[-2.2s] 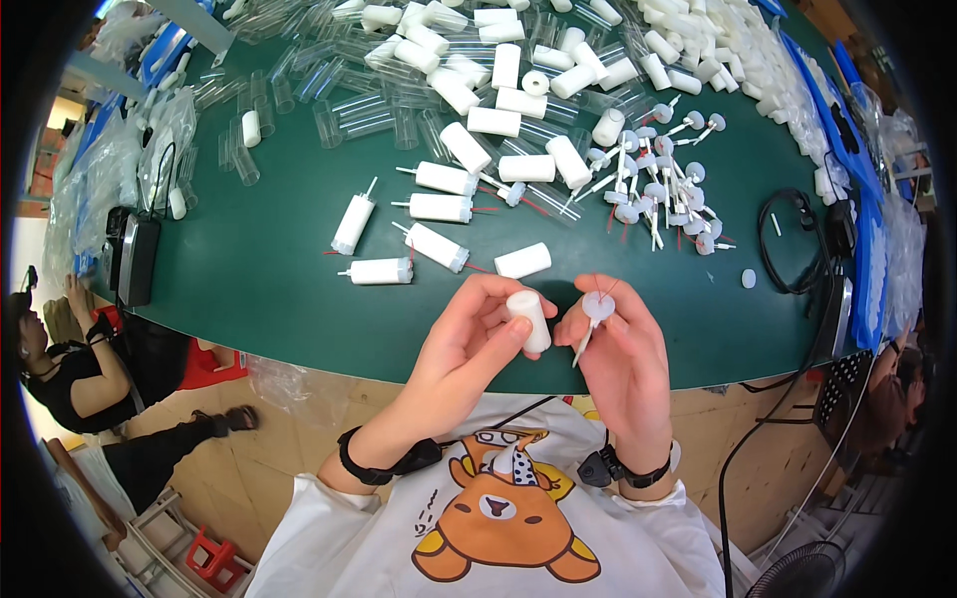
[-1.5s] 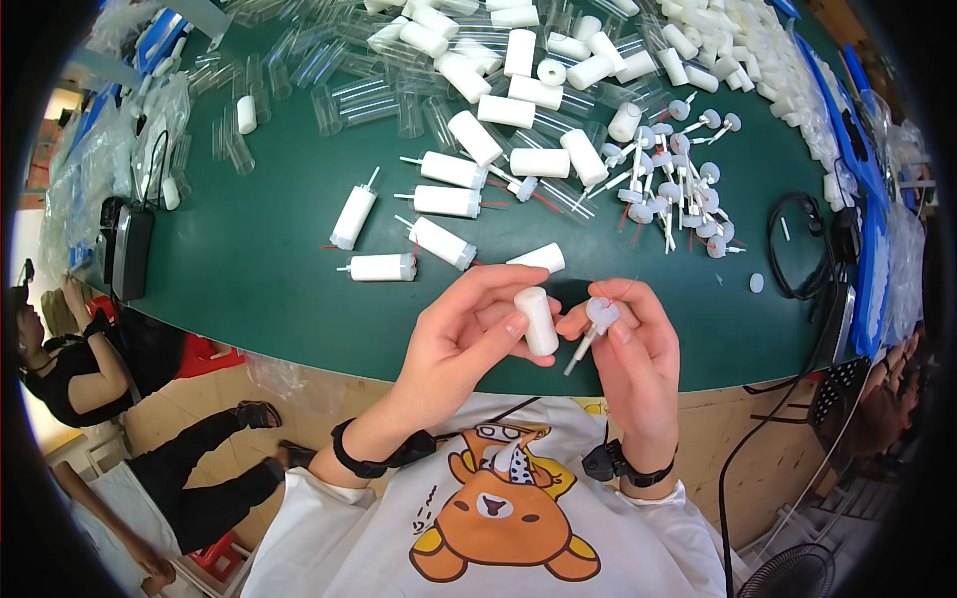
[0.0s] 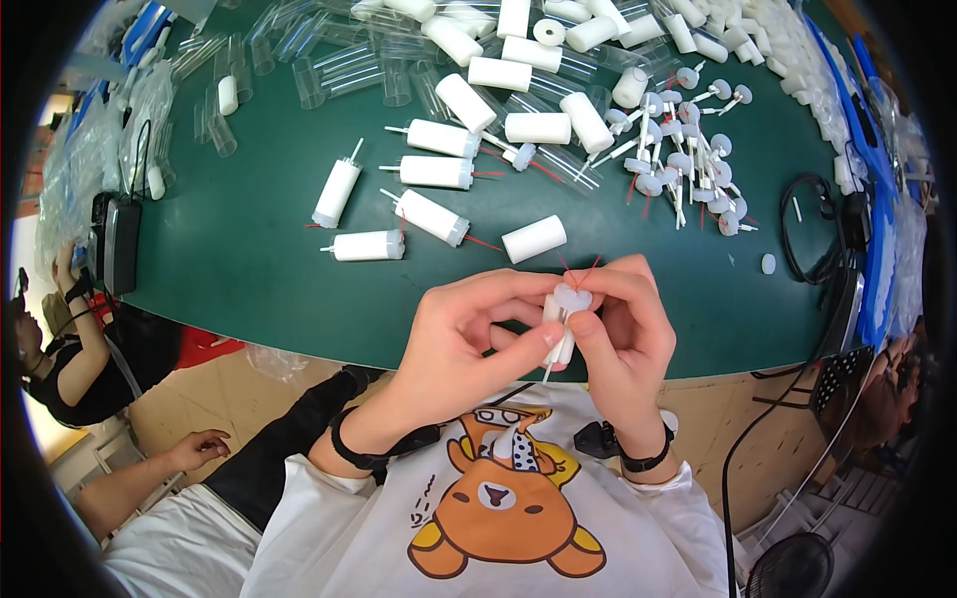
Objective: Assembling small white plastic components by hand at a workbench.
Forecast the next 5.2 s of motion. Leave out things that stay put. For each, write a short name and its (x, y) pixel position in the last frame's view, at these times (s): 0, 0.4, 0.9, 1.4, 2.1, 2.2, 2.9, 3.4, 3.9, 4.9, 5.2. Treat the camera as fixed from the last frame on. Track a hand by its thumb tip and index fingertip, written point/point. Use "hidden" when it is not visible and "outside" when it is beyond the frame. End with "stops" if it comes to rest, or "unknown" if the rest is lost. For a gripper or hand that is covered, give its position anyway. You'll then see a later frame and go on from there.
white foam cylinder: (558, 335) (561, 327) (565, 322) (598, 249) (588, 383) (618, 369) (648, 351) (599, 345) (587, 355) (541, 362) (536, 372)
plastic cap with stem and red wires: (570, 300) (571, 308) (589, 314) (597, 236) (617, 377) (660, 370) (698, 357) (634, 340) (620, 346) (551, 331) (547, 348)
clear plastic tube: hidden hidden hidden hidden (532, 312) (528, 314) (546, 345) (540, 356) (562, 362) (538, 370) (533, 377)
left hand: (552, 331)/(565, 280) (555, 333)/(549, 267) (558, 344)/(548, 312) (548, 315)/(544, 303) (522, 299)/(554, 264) (512, 297)/(551, 265) (568, 378)/(592, 317) (571, 374)/(581, 329) (569, 387)/(571, 360) (530, 331)/(567, 322) (534, 335)/(563, 329)
right hand: (562, 320)/(573, 280) (587, 320)/(583, 294) (577, 331)/(578, 294) (591, 257)/(609, 213) (570, 417)/(586, 356) (624, 423)/(635, 349) (633, 383)/(668, 331) (588, 366)/(602, 322) (566, 398)/(598, 294) (563, 356)/(582, 341) (570, 378)/(578, 358)

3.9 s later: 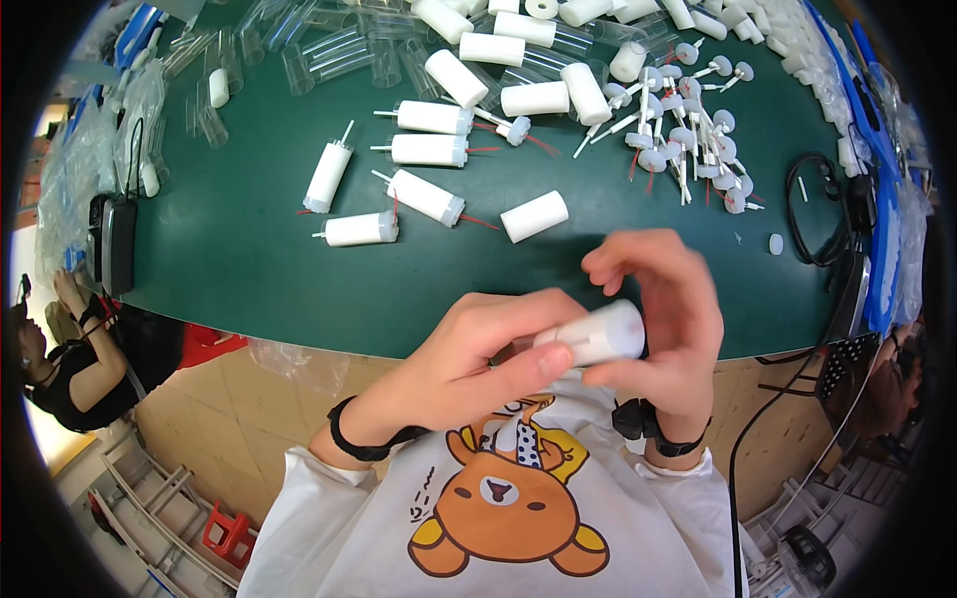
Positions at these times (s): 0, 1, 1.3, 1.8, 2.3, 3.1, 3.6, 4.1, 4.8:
white foam cylinder: (592, 338) (543, 346) (538, 356) (526, 413) (523, 388) (519, 386) (527, 382) (532, 380) (539, 376)
plastic cap with stem and red wires: (627, 327) (553, 313) (549, 331) (533, 399) (527, 373) (523, 374) (529, 370) (535, 369) (541, 365)
clear plastic tube: (565, 345) (540, 354) (535, 362) (524, 417) (523, 390) (519, 387) (527, 383) (532, 382) (539, 377)
left hand: (574, 372)/(575, 344) (530, 313)/(570, 303) (535, 317)/(566, 311) (539, 434)/(562, 418) (535, 396)/(541, 411) (534, 379)/(523, 412) (544, 376)/(540, 403) (560, 378)/(557, 387) (564, 372)/(557, 384)
right hand: (571, 384)/(602, 272) (566, 340)/(587, 323) (575, 363)/(583, 341) (570, 457)/(588, 411) (503, 435)/(501, 369) (483, 397)/(483, 368) (496, 406)/(498, 368) (501, 412)/(501, 361) (518, 413)/(511, 357)

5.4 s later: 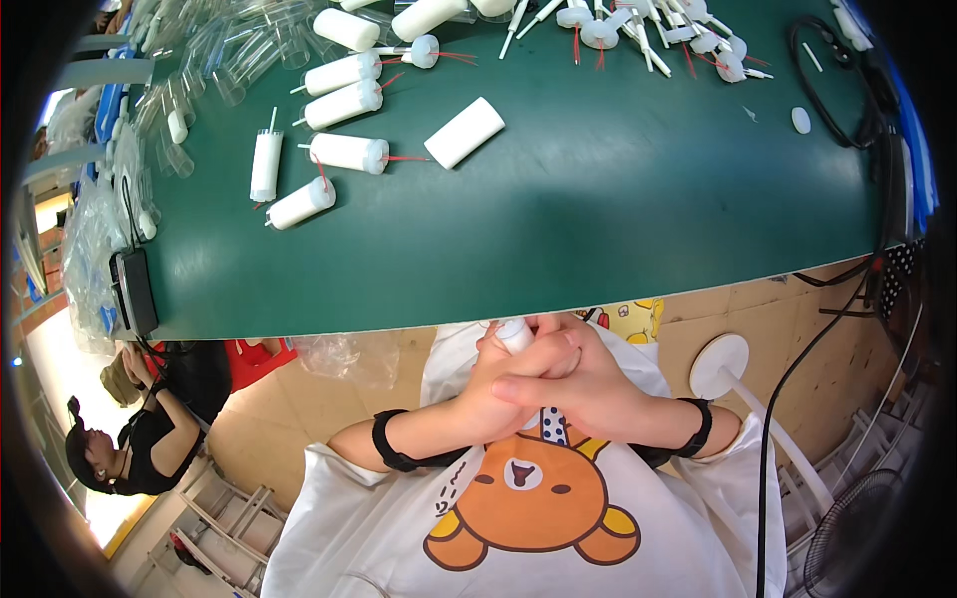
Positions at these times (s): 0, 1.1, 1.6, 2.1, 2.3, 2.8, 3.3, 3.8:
white foam cylinder: (516, 342) (518, 333) (507, 327) (504, 376) (499, 368) (498, 339) (486, 413) (465, 444)
plastic cap with stem and red wires: (513, 330) (519, 324) (507, 316) (496, 337) (494, 347) (496, 330) (483, 386) (460, 400)
clear plastic tube: (516, 344) (518, 334) (507, 327) (506, 380) (499, 371) (498, 340) (486, 416) (465, 447)
left hand: (571, 328)/(556, 333) (584, 320)/(577, 341) (557, 339)/(546, 344) (547, 349)/(531, 362) (539, 390)/(510, 380) (563, 352)/(521, 357) (504, 463)/(574, 452) (496, 492)/(606, 437)
right hand: (501, 386)/(500, 327) (532, 366)/(512, 328) (487, 349)/(489, 317) (505, 408)/(510, 346) (490, 423)/(508, 358) (477, 388)/(527, 351) (503, 482)/(514, 381) (479, 466)/(577, 413)

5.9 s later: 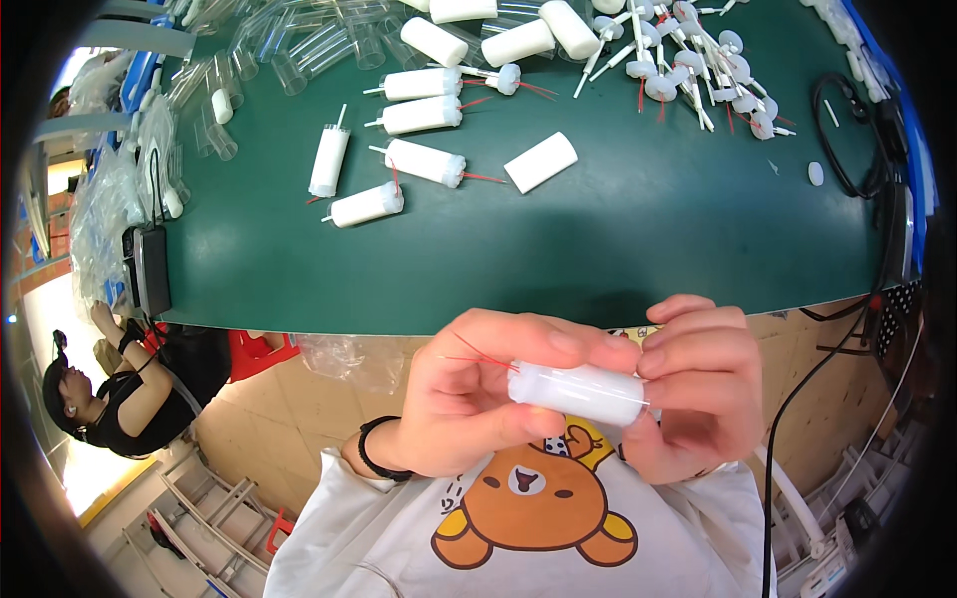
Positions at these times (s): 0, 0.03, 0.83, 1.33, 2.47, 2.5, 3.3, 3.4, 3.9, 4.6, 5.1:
white foam cylinder: (586, 393) (584, 391) (483, 270) (427, 230) stops
white foam cylinder: (540, 161) (540, 161) (540, 161) (540, 161) (518, 287) (516, 286) (481, 290) (456, 269) (466, 262) (483, 269) (489, 275)
plastic cap with stem and red wires: (522, 381) (521, 379) (439, 248) (410, 234) stops
clear plastic tube: (586, 393) (584, 391) (483, 270) (427, 230) stops
plastic cap with stem and red wires: (505, 79) (505, 79) (505, 79) (505, 79) (505, 79) (505, 79) (528, 94) (552, 108) (671, 175) (554, 292) (539, 291)
left hand: (541, 424)/(553, 352) (540, 425)/(552, 350) (450, 307)/(454, 212) (415, 305)/(406, 231) (551, 325)/(527, 272) (549, 328)/(522, 278) (523, 339)/(510, 260) (500, 317)/(494, 244) (487, 291)/(503, 224) (499, 288)/(518, 227) (523, 325)/(528, 254)
right hand: (604, 413)/(646, 393) (603, 408)/(641, 388) (524, 311)/(534, 293) (520, 282)/(507, 239) (607, 327)/(575, 289) (612, 322)/(580, 285) (609, 173)/(615, 134) (635, 178)/(645, 143) (730, 191)/(760, 174) (621, 288)/(664, 196) (605, 285)/(645, 217)

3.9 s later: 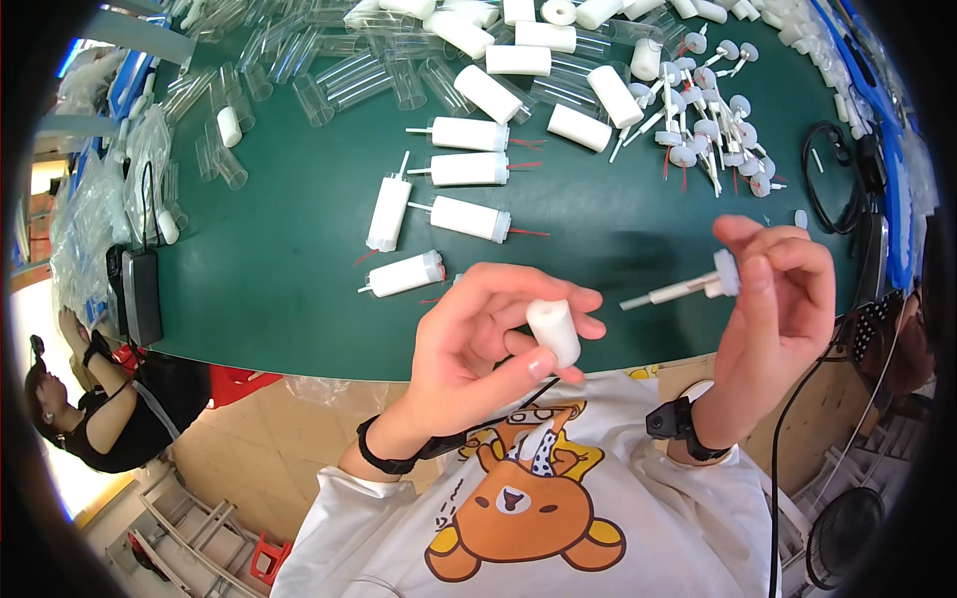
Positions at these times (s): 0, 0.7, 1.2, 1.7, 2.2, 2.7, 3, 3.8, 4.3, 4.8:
white foam cylinder: (553, 333) (559, 334) (565, 340) (562, 326) (550, 314) (553, 320) (550, 317) (556, 313) (562, 313) (556, 334)
plastic cap with stem and red wires: (722, 275) (646, 365) (631, 363) (597, 349) (571, 332) (567, 326) (565, 333) stops
left hand: (540, 345)/(555, 285) (548, 341)/(568, 289) (567, 372)/(575, 311) (566, 347)/(568, 288) (554, 332)/(564, 281) (558, 336)/(567, 275) (554, 337)/(570, 278) (557, 333)/(571, 277) (553, 333)/(576, 282) (553, 335)/(562, 304)
right hand: (742, 261)/(768, 250) (657, 342)/(697, 270) (643, 340)/(681, 287) (610, 328)/(672, 257) (581, 311)/(625, 261) (578, 308)/(620, 281) (580, 317)/(628, 294) (582, 322)/(626, 317) (592, 315)/(634, 306) (587, 312)/(618, 298)

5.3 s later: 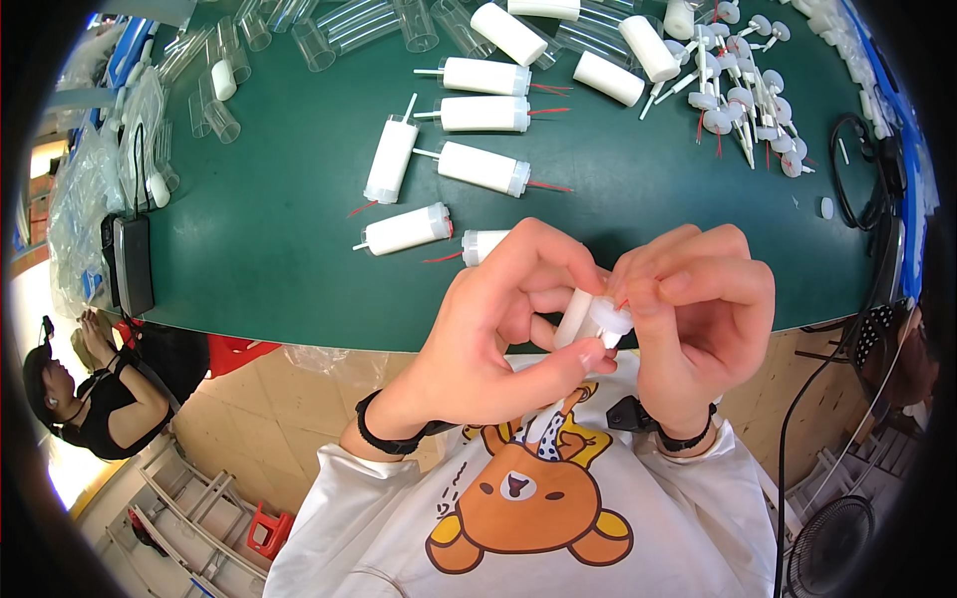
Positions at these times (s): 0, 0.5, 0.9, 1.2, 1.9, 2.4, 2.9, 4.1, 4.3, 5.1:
white foam cylinder: (577, 318) (583, 320) (582, 307) (591, 305) (585, 301) (576, 308) (591, 322) (614, 327) (614, 325) (690, 293)
plastic cap with stem and red wires: (610, 315) (612, 318) (606, 300) (606, 284) (586, 258) (577, 260) (604, 294) (647, 288) (647, 287) (733, 282)
left hand: (587, 334)/(592, 278) (597, 351)/(599, 282) (593, 331)/(590, 264) (587, 310)/(593, 252) (574, 291)/(590, 216) (563, 297)/(583, 221) (588, 340)/(584, 235) (567, 368)/(604, 276) (571, 363)/(606, 281) (526, 316)/(542, 303)
right hand: (624, 291)/(666, 280) (624, 290)/(677, 279) (616, 274)/(672, 258) (629, 268)/(636, 205) (586, 327)/(621, 254) (584, 339)/(620, 257) (620, 306)/(625, 247) (659, 301)/(690, 211) (656, 308)/(684, 219) (682, 310)/(697, 260)

